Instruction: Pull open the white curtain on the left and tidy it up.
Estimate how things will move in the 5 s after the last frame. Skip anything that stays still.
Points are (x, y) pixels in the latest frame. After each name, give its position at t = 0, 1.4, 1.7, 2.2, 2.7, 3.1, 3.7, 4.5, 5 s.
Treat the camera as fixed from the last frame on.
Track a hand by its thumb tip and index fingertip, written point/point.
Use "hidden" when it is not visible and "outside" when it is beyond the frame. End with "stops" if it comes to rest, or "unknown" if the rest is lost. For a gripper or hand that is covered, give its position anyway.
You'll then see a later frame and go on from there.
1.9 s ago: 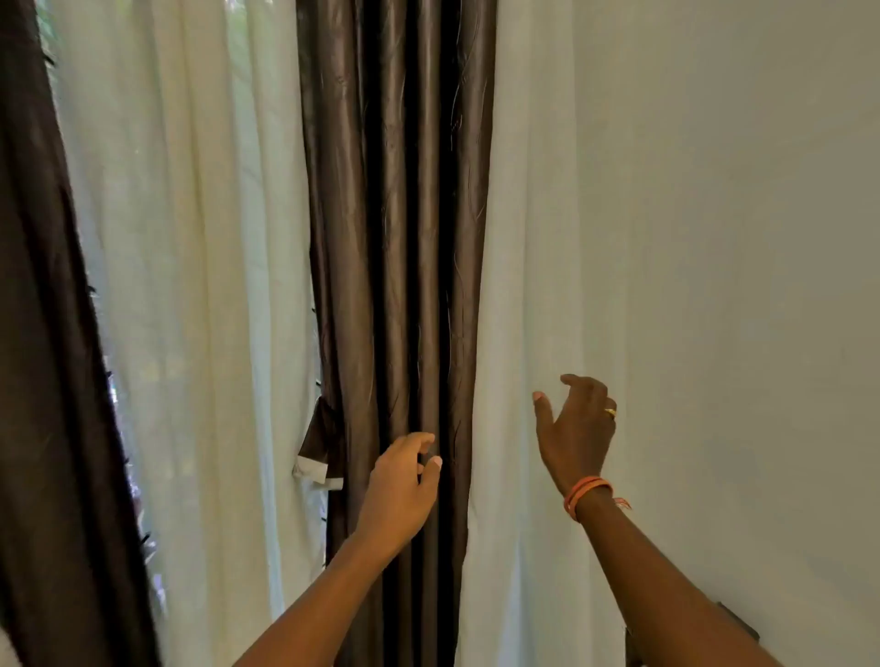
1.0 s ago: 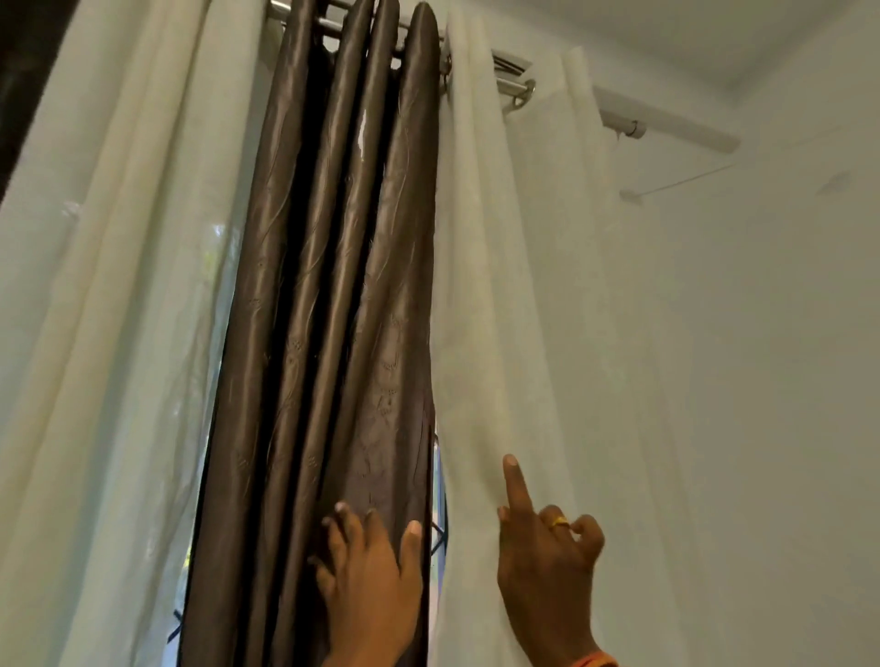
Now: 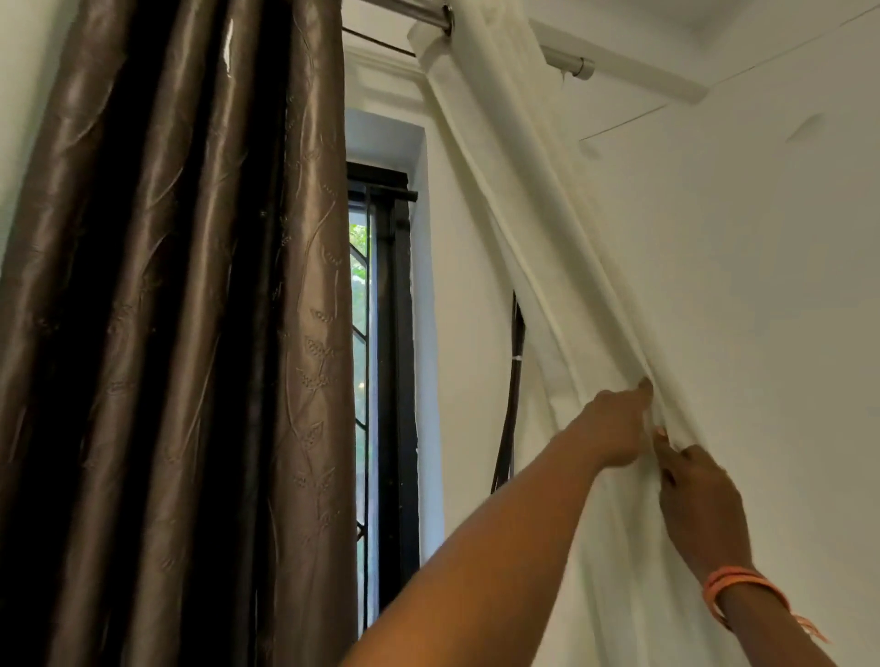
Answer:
white curtain: (605, 344) (444, 50) stops
brown curtain: (186, 344) (534, 292) (513, 307) (451, 321) (261, 224) stops
white curtain: (21, 83) outside outside outside outside outside (436, 286) hidden hidden
left hand: (606, 431)/(626, 385) (86, 391)/outside outside (59, 373)/(30, 364) outside outside (403, 365)/(392, 299) outside outside
right hand: (674, 491)/(655, 452) (577, 289)/(556, 242) (558, 336)/(540, 281) (453, 334)/(461, 274) outside (147, 202)/(98, 89) (517, 277)/(504, 216) outside outside

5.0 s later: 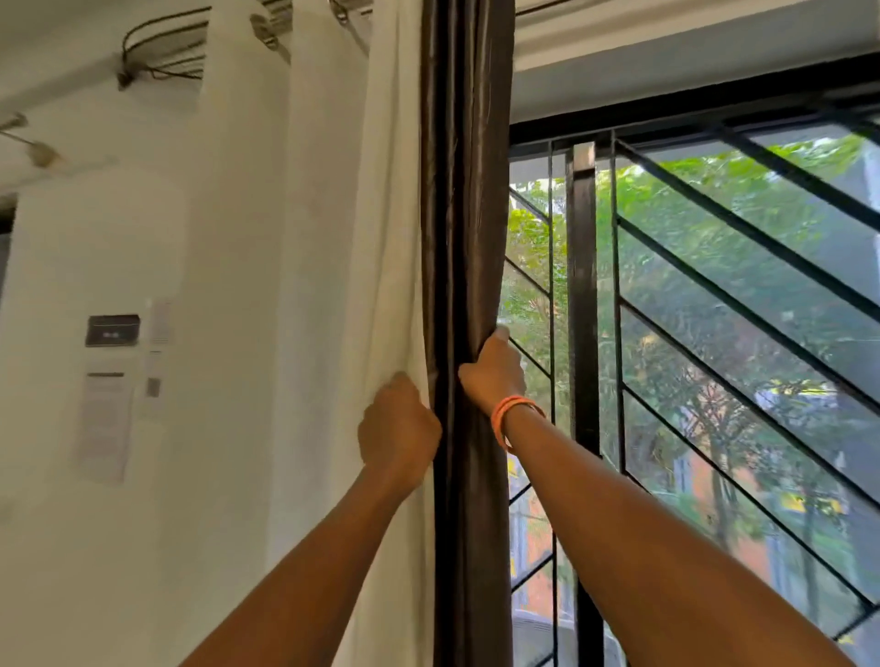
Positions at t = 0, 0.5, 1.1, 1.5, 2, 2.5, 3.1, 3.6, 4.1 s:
brown curtain: (465, 344) (584, 329) (605, 302) (665, 309) (696, 303) outside outside outside hidden
white curtain: (316, 344) (372, 319) (372, 319) (372, 319) (372, 319) (372, 319) (372, 319) (372, 319) (304, 405)
left hand: (429, 395)/(416, 392) (541, 365)/(516, 355) (577, 324)/(527, 295) (628, 330)/(644, 330) (689, 329)/(697, 326) outside outside outside (373, 424)/(336, 401)
right hand: (465, 366)/(498, 334) (660, 320)/(664, 315) (643, 284)/(638, 274) (672, 281)/(656, 287) (662, 274)/(663, 284) outside outside outside (326, 396)/(404, 379)

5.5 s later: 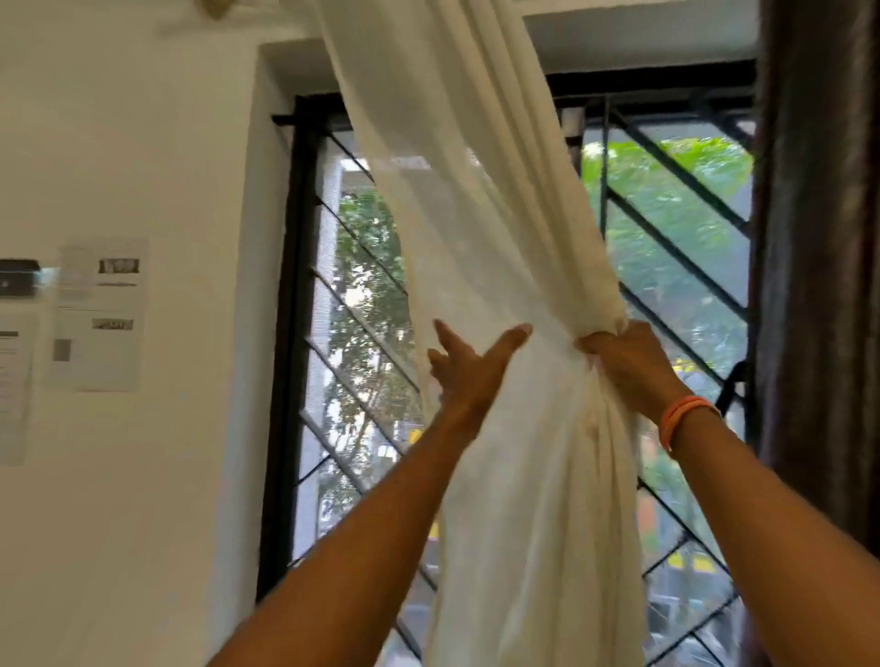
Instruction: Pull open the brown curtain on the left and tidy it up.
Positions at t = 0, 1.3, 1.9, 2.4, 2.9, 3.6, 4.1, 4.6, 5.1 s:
white curtain: (523, 337) outside (800, 372) (701, 449) (618, 642) outside outside outside outside
left hand: (534, 333)/(447, 317) outside (668, 342)/(753, 345) (629, 468)/(626, 450) (512, 634)/(510, 651) outside outside outside outside
right hand: (571, 339)/(583, 340) outside (784, 417)/outside (816, 478)/outside outside outside outside outside outside

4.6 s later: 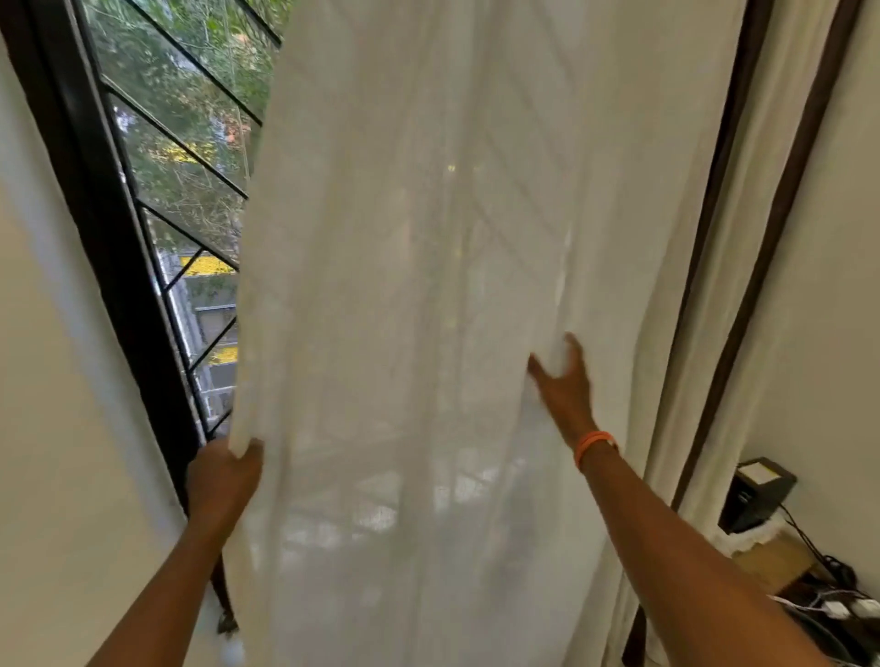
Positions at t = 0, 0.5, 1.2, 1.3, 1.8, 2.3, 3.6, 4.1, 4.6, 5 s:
white curtain: (440, 344) (545, 331) (538, 308) (534, 311) (484, 316) (494, 314) (580, 319) (579, 330) (561, 334) (556, 341)
left hand: (264, 434)/(253, 447) (473, 358)/(449, 365) (369, 339)/(355, 347) (380, 343)/(368, 353) (408, 361)/(397, 358) (498, 338)/(482, 337) (389, 341)/(369, 341) (446, 353)/(432, 357) (567, 384)/(535, 370) (433, 375)/(414, 364)
right hand: (527, 360)/(564, 341) (555, 354)/(564, 331) (708, 346)/(709, 363) (678, 349)/(671, 360) (556, 336)/(552, 329) (507, 372)/(498, 359) (844, 376)/(860, 388) (726, 388)/(743, 389) (561, 396)/(576, 410) (711, 395)/(714, 393)

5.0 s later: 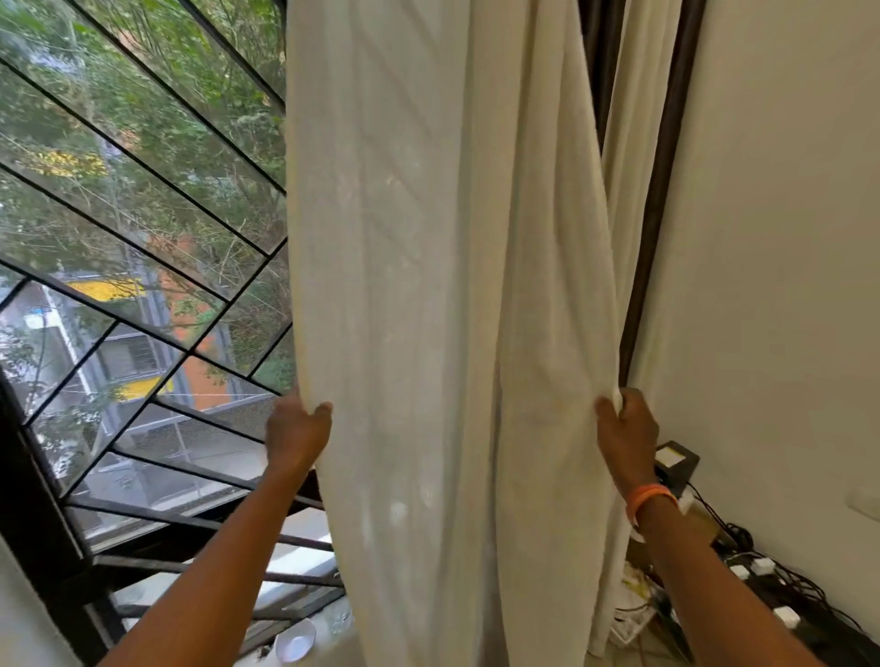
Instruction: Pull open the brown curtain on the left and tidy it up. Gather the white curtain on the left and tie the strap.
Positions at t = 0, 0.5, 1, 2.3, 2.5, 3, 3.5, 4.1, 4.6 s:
white curtain: (454, 358) (506, 335) (501, 308) (476, 355) (477, 350) (451, 341) (454, 342) (478, 345) (481, 348)
white fabric curtain strap: hidden hidden hidden hidden hidden (506, 392) (499, 407) (467, 409) (438, 411)
left hand: (326, 404)/(306, 393) (509, 354)/(440, 326) (521, 328)/(453, 310) (467, 340)/(459, 341) (503, 360)/(491, 353) (470, 358)/(454, 356) (472, 366)/(465, 363) (504, 360)/(483, 362) (462, 385)/(439, 398)
right hand: (601, 399)/(604, 396) (566, 376)/(555, 376) (540, 321)/(548, 303) (504, 343)/(504, 356) (480, 364)/(473, 366) (506, 391)/(501, 391) (490, 400)/(493, 388) (479, 399)/(470, 373) (465, 383)/(469, 362)

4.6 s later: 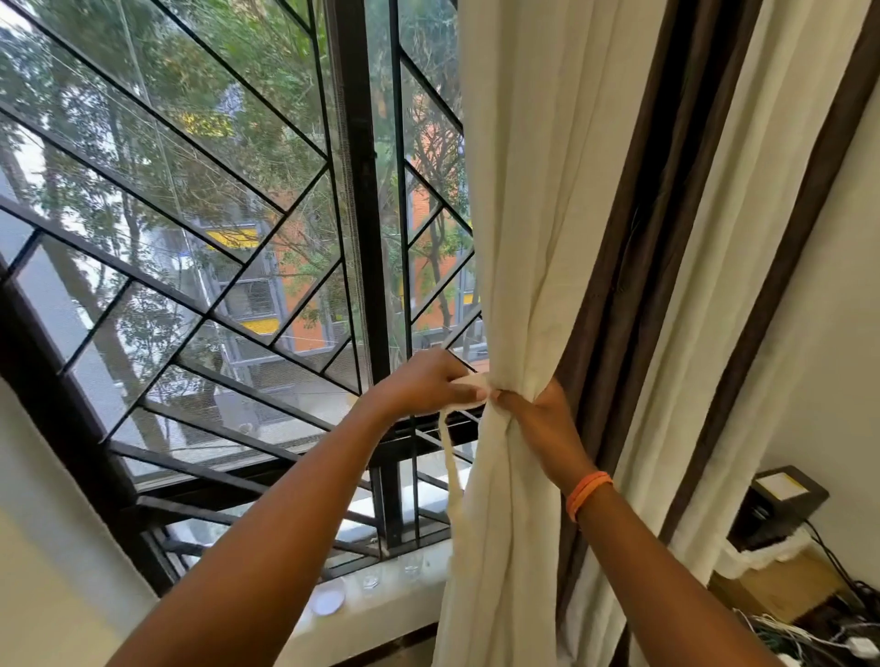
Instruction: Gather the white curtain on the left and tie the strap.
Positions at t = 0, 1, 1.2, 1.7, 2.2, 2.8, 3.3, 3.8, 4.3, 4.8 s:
white curtain: (523, 344) (477, 327) (487, 331) (510, 340) (512, 345) (519, 335) (516, 341) (520, 340) (503, 336) (507, 344)
white fabric curtain strap: (454, 419) (524, 430) (526, 422) (529, 405) (505, 403) (491, 396) (507, 409) (469, 439) (508, 425) (506, 417)
left hand: (489, 391)/(458, 403) (517, 423)/(466, 372) unknown

